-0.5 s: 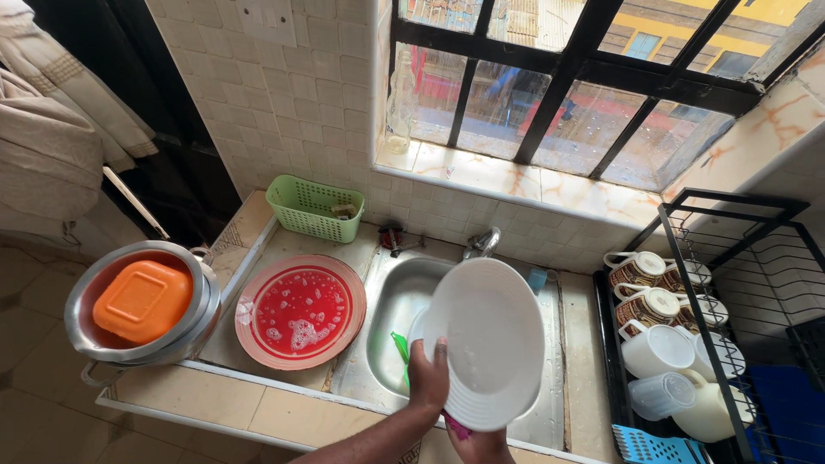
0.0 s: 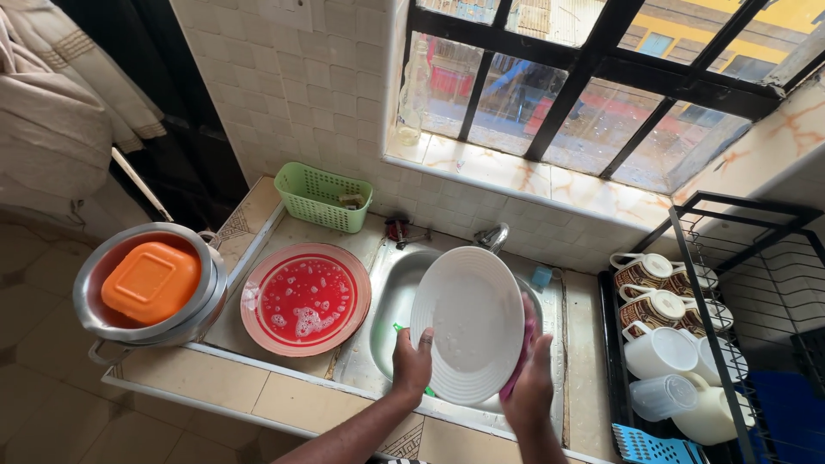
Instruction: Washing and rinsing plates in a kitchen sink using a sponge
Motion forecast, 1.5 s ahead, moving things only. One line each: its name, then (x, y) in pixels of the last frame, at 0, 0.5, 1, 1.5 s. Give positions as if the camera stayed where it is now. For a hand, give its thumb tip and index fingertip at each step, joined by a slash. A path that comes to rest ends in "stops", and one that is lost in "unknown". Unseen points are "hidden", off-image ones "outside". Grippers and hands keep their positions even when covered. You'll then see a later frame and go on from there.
white ribbed-rim plate: (468, 325) (474, 357) (413, 308) (357, 295)
pink scrubbing sponge: (522, 353) (483, 268) (441, 319) (397, 371)
left hand: (427, 330)/(412, 331) (449, 344)/(441, 353) (386, 322)/(387, 333) (311, 334)/(301, 338)
right hand: (549, 336)/(521, 298) (522, 278)/(484, 262) (405, 364)/(410, 331) (420, 316)/(382, 316)

